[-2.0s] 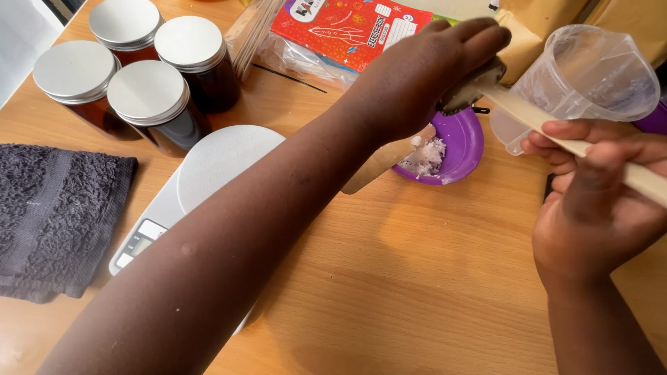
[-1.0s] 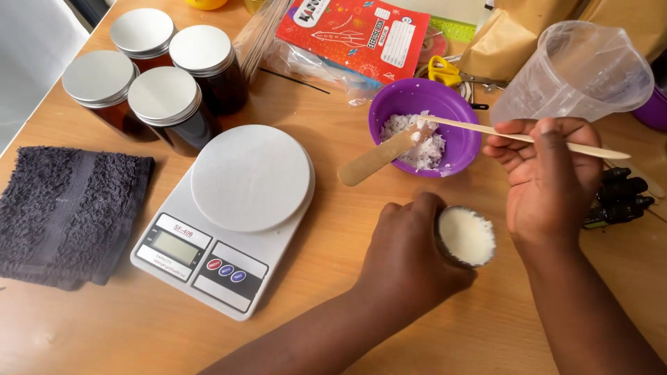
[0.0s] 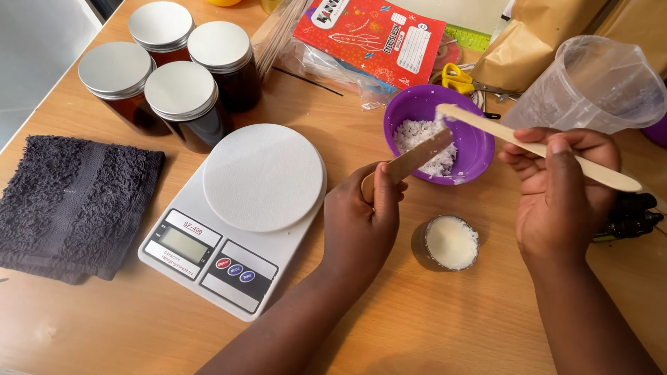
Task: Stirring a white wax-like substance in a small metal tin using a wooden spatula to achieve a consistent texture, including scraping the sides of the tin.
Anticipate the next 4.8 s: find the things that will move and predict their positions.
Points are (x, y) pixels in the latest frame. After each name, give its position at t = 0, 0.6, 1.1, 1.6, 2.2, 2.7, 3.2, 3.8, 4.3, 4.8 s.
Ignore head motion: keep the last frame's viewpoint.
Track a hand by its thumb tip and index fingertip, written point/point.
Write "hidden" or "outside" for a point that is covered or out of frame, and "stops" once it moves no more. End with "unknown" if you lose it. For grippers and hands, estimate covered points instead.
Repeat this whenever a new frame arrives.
small metal tin of white wax: (446, 243) (446, 243) (446, 243) (446, 243) (446, 243) (446, 243) (446, 243) (450, 247) (453, 248) (455, 257)
long pale wooden spatula: (539, 148) (526, 156) (570, 126) (513, 162) (549, 131) (548, 188) (542, 194) (548, 203) (569, 209) (573, 226)
darker wooden spatula: (407, 164) (391, 161) (423, 167) (447, 168) (385, 138) stops
left hand: (385, 167)/(402, 175) (367, 163)/(391, 169) (423, 202)/(422, 174) (429, 219)/(441, 183) (376, 152)/(376, 150) unknown
right hand: (556, 142)/(561, 145) (539, 154)/(544, 155) (589, 142)/(580, 120) (507, 164)/(490, 154) (623, 131)/(616, 133) (659, 139)/(618, 168) (598, 178)/(576, 184) outside/(576, 160) (639, 181)/(599, 184) outside/(618, 213)

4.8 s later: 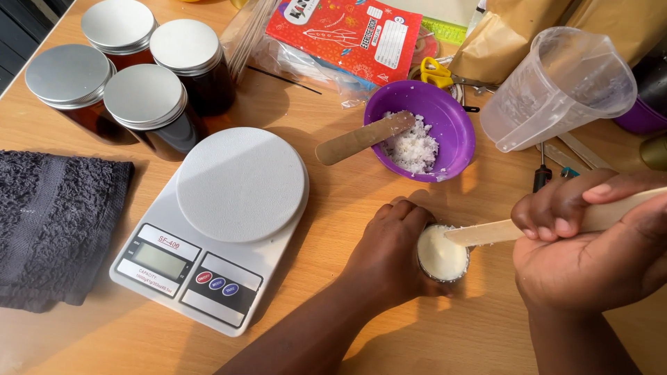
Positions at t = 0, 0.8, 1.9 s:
long pale wooden spatula: (558, 222) (551, 225) (530, 215)
right hand: outside/(600, 207) (652, 208)/(596, 216) (628, 189)/(576, 196)

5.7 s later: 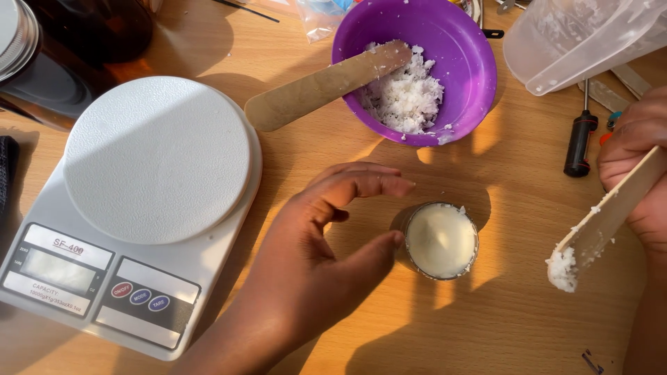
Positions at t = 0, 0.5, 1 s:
darker wooden spatula: (328, 85) (328, 85) (315, 88)
left hand: (395, 241)/(406, 194) (442, 298)/(415, 187) (303, 97)/(290, 70)

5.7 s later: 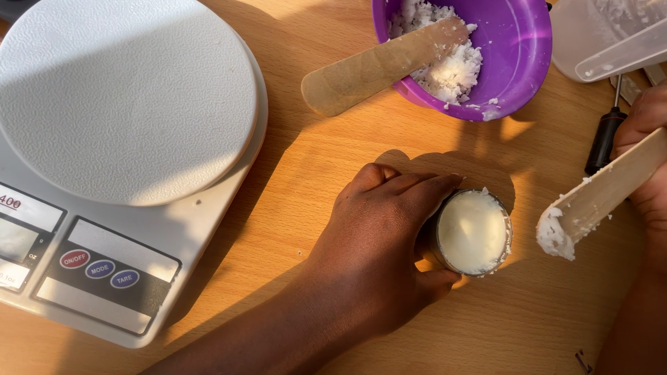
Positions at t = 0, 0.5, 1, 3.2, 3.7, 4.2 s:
small metal tin of white wax: (469, 232) (467, 232) (479, 254) (474, 243) stops
long pale wooden spatula: hidden hidden outside hidden hidden (604, 222)
left hand: (460, 283)/(465, 184) (461, 284)/(463, 184) (396, 102)/(354, 50) (452, 286)/(472, 197) (451, 287)/(470, 201) (447, 285)/(471, 208)

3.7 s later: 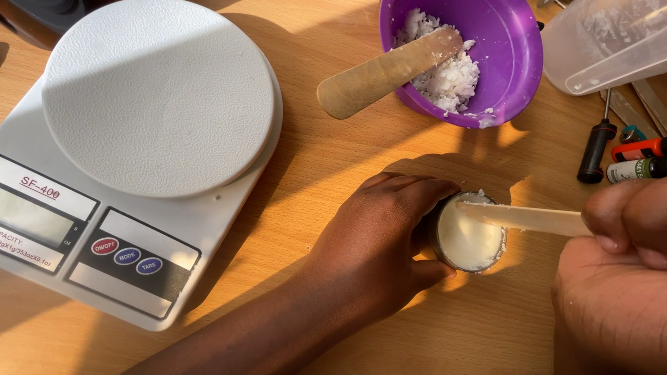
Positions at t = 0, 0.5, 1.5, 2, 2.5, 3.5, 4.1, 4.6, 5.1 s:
long pale wooden spatula: hidden (581, 215) (580, 169) (598, 187) (609, 198) hidden hidden outside outside
left hand: (448, 276)/(466, 197) (445, 273)/(466, 202) (454, 278)/(472, 196) (481, 259)/(472, 172) (491, 239)/(500, 222) (489, 244)/(487, 241) (434, 169)/(441, 165) (359, 174)/(410, 156) (216, 267)/(289, 242)

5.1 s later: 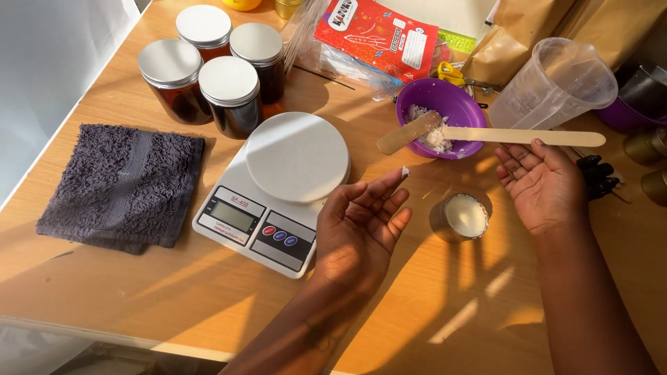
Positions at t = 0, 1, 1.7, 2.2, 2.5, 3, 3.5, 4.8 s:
long pale wooden spatula: (523, 136) (507, 139) stops
dark gray folded towel: (125, 185) (125, 185) (148, 159) (147, 157) (149, 156) (145, 153) (149, 158) (158, 161)
white digital kitchen scale: (277, 192) (277, 192) (277, 192) (277, 192) (277, 192) (277, 192) (277, 192) (296, 182)
left hand: (362, 190)/(386, 181) (188, 193)/(192, 174) (171, 221)/(176, 202) (170, 222)/(179, 201) (173, 216)/(185, 195) (173, 208)/(170, 185) (167, 184)/(154, 202) (265, 207)/(233, 181)
right hand: (535, 144)/(523, 142) (432, 229)/(442, 212) (188, 221)/(177, 190) (185, 220)/(178, 191) (192, 214)/(192, 208) (188, 203)/(191, 199) (186, 214)/(170, 212) (327, 224)/(353, 179)

